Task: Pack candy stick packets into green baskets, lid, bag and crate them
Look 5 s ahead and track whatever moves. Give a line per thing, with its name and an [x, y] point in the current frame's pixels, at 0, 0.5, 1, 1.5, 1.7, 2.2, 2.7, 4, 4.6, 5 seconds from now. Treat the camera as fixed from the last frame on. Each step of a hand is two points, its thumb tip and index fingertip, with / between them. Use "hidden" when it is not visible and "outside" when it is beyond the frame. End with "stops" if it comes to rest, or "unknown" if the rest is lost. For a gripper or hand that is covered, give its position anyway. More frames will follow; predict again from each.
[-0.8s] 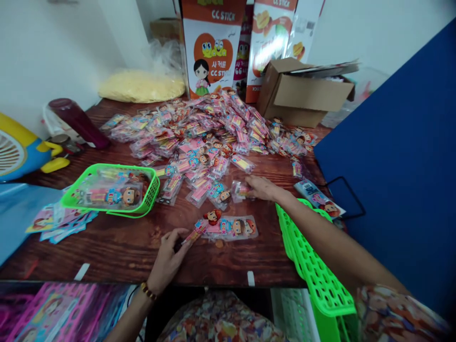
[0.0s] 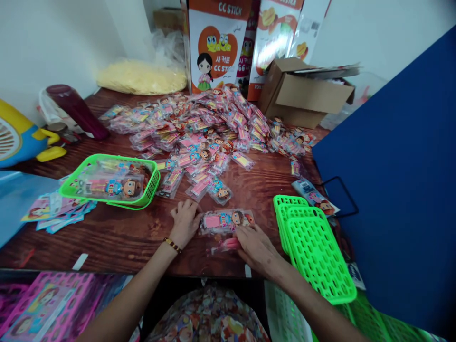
stack of candy stick packets: [227, 221] [231, 222] [225, 232] [212, 231] [218, 233] [209, 236] [209, 233] [205, 239] [204, 239] [201, 241]
pink candy stick packet with cartoon girl: [201, 185] [201, 185] [201, 185] [201, 185] [201, 185] [201, 185] [199, 187] [197, 202] [221, 191] [218, 194]
candy packet with cartoon boy: [219, 191] [219, 191] [219, 191] [219, 191] [219, 191] [219, 191] [217, 190] [213, 220] stops
left hand: [201, 211]/[201, 212] [215, 236]/[218, 237] [212, 229]/[216, 231] [205, 238]/[199, 213] [209, 241]/[205, 214] [206, 243]/[203, 210] [192, 241]/[199, 232] [186, 249]/[191, 240] stops
right hand: [240, 246]/[235, 241] [241, 250]/[239, 248] [235, 232]/[230, 222] [215, 242]/[214, 226] [230, 243]/[225, 223] [225, 236]/[219, 232] [202, 193]/[201, 180] [218, 200]/[204, 196] [227, 196]/[226, 191] unknown

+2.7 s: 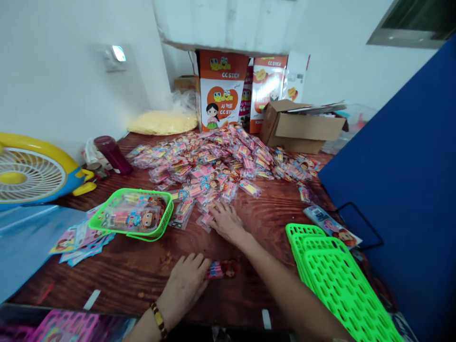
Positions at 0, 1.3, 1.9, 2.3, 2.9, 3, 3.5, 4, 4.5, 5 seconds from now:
stack of candy stick packets: [219, 270] [216, 277] [214, 277] [212, 279] [212, 280] [212, 281] [233, 288] [241, 288] [221, 288] [215, 296]
pink candy stick packet with cartoon girl: [209, 218] [207, 234] [231, 221] [228, 225] [223, 231] [238, 218] [246, 242] [237, 238] [237, 239] [221, 234]
candy packet with cartoon boy: [227, 220] [223, 254] [223, 254] [223, 254] [223, 254] [223, 254] [223, 254] [223, 254] [223, 254] hidden
left hand: [202, 279]/[209, 269] [196, 290]/[202, 278] [195, 291]/[198, 281] [195, 291]/[199, 281] [196, 293]/[200, 281] [196, 294]/[200, 283] [220, 293]/[227, 282] [232, 296]/[237, 290] [212, 300]/[215, 292] [205, 306]/[208, 299]
right hand: [211, 224]/[211, 211] [228, 231]/[214, 227] [237, 226]/[236, 222] unknown

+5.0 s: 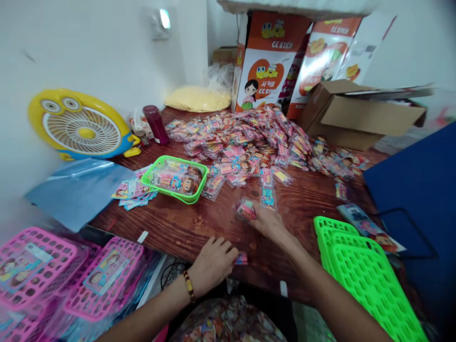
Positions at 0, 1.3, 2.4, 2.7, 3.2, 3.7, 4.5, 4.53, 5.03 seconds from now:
green plastic basket: [175, 179] [173, 178] [179, 218] [199, 218] [202, 215] [207, 215] stops
stack of candy stick packets: [240, 258] [230, 244] [252, 217] [216, 216] [198, 213] [206, 214] [207, 216] [206, 216] [204, 210]
left hand: [231, 264]/[234, 259] [200, 191]/[202, 182] [150, 226]/[149, 212] [176, 192]/[183, 187] [174, 218]/[173, 206] [199, 229]/[203, 214] [204, 224]/[202, 215] [204, 225]/[202, 215] [205, 226]/[200, 219]
right hand: [248, 223]/[247, 217] [246, 253]/[237, 238] [260, 228]/[253, 211] [231, 228]/[224, 208] [206, 227]/[207, 204] [208, 199]/[202, 191] [205, 213]/[200, 198] [205, 213]/[200, 198] [213, 231]/[206, 201]

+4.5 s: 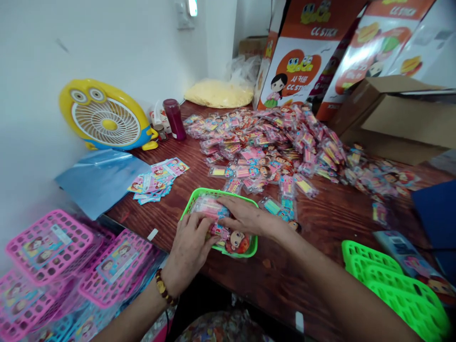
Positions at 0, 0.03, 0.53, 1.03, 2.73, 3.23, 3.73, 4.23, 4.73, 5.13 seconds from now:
green perforated lid: [406, 313] [406, 313] [406, 313] [406, 313] outside outside [229, 245] [225, 223] [225, 220] [222, 221]
left hand: [216, 234]/[216, 223] [217, 234]/[216, 223] [217, 234]/[213, 226] [213, 229]/[218, 209] unknown
right hand: [219, 221]/[214, 202] [219, 221]/[214, 202] [226, 243]/[222, 208] [227, 241]/[223, 205] outside [449, 309]/[446, 304] [230, 200]/[225, 200] [233, 194]/[228, 189] [246, 198]/[239, 196] [244, 198]/[234, 198]

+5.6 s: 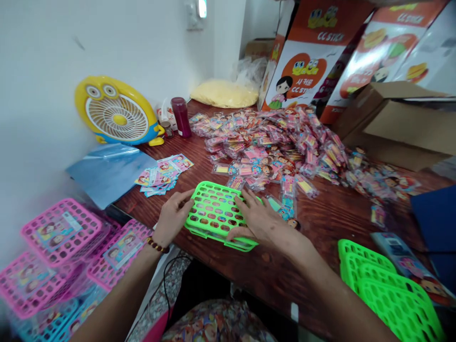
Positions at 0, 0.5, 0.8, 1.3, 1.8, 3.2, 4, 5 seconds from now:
green plastic basket: [222, 221] [222, 221] [222, 221] [222, 221] [222, 221] [231, 226] [237, 224] [232, 224]
green perforated lid: [223, 214] [224, 213] [225, 214] [224, 214] [225, 214] [226, 225] [232, 226] [228, 226]
left hand: [194, 200]/[196, 191] [193, 204]/[193, 190] [197, 222]/[204, 204] [198, 237]/[204, 208] [198, 236]/[204, 210] [226, 225]/[224, 199] [227, 229]/[232, 201] [228, 229]/[232, 200]
right hand: [225, 235]/[234, 198] [221, 237]/[234, 201] [222, 238]/[233, 202] [230, 247]/[228, 216] [231, 246]/[225, 226] [253, 224]/[245, 219] [247, 213]/[245, 203] unknown

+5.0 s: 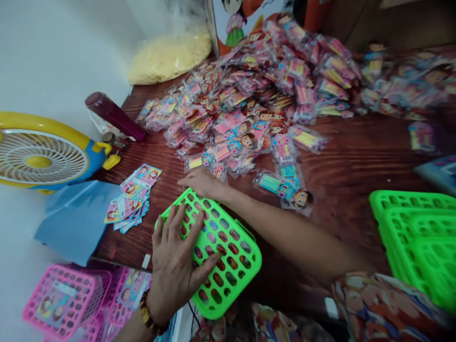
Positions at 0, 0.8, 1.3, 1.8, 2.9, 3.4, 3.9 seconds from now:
green plastic basket: [210, 254] [208, 253] [207, 247] [206, 236] [225, 249] [227, 244] [224, 252]
green perforated lid: [210, 252] [208, 251] [207, 245] [206, 234] [224, 247] [226, 241] [223, 249]
left hand: [215, 251]/[205, 214] [216, 247]/[204, 213] [219, 240]/[202, 209] [220, 229]/[198, 206] [211, 268]/[209, 245] [206, 268]/[194, 240] [173, 223]/[179, 226]

